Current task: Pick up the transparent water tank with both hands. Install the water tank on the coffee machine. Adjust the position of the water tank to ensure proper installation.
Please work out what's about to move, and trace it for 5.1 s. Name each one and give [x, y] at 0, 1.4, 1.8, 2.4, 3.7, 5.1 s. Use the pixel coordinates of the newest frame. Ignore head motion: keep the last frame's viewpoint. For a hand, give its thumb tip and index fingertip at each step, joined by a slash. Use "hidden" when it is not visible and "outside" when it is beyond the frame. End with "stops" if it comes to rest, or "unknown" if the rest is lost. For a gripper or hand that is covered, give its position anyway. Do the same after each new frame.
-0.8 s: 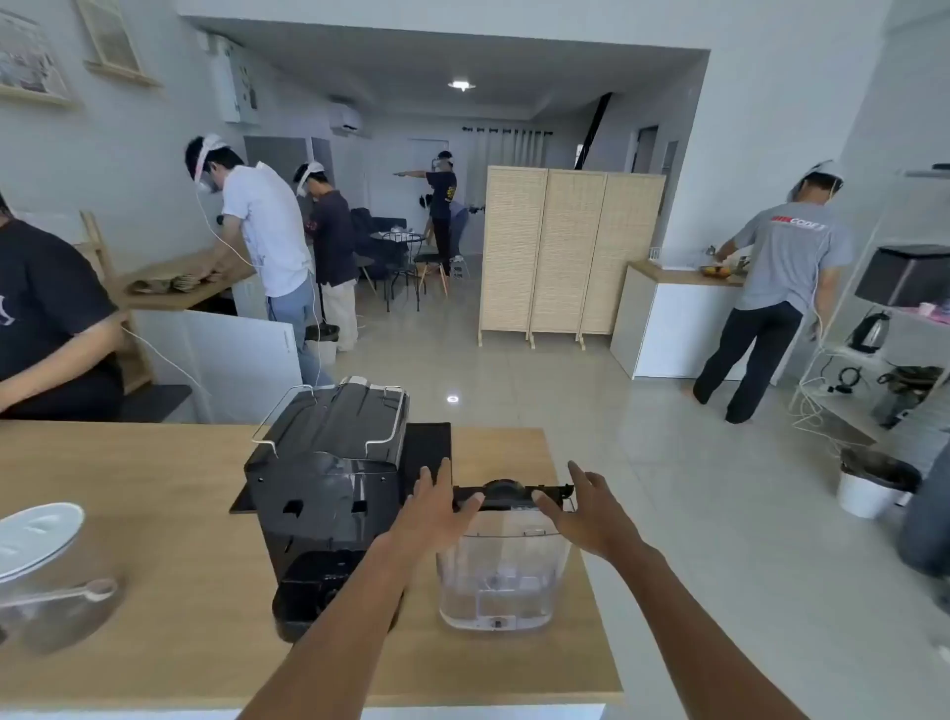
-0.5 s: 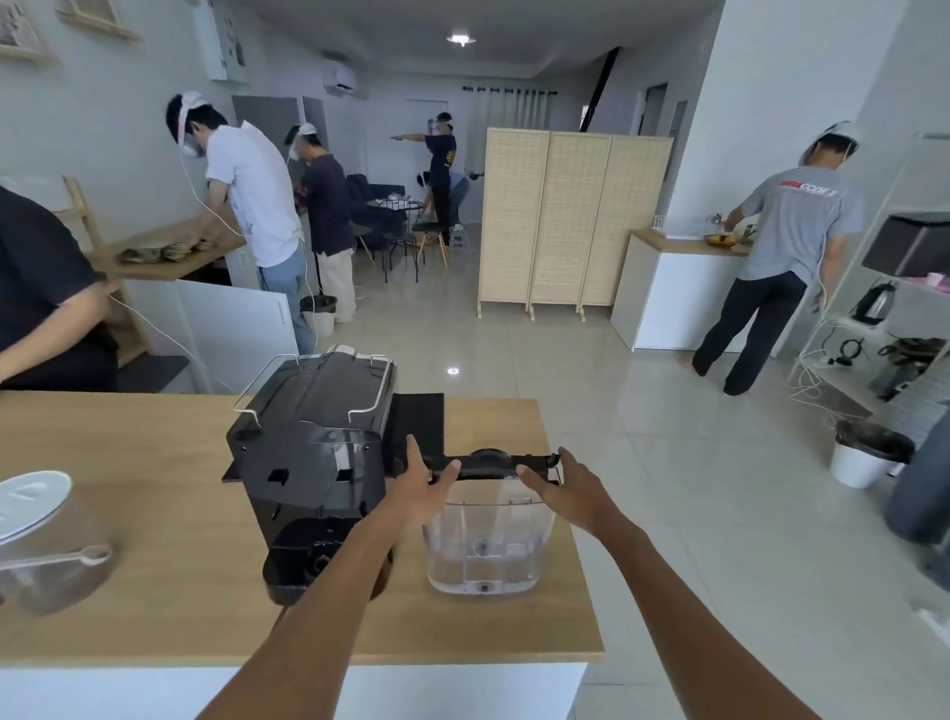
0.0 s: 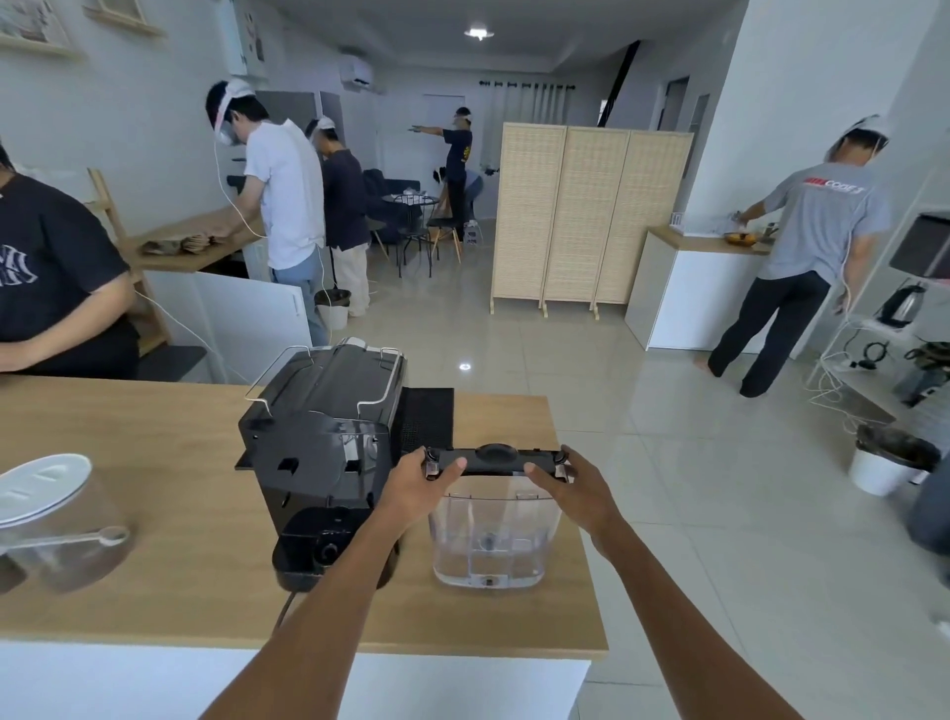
transparent water tank with black lid: [494, 520] [495, 520] [496, 520] [495, 520] [471, 524] [293, 493]
left hand: [469, 454]/[449, 470] [455, 423]/[439, 447] [444, 426]/[441, 431] [442, 470]/[433, 423] [449, 520]/[397, 447] [263, 464]/[235, 412]
right hand: [527, 468]/[540, 464] [547, 427]/[549, 456] [548, 428]/[551, 423] [544, 475]/[559, 433] [497, 528]/[532, 444] [308, 479]/[375, 409]

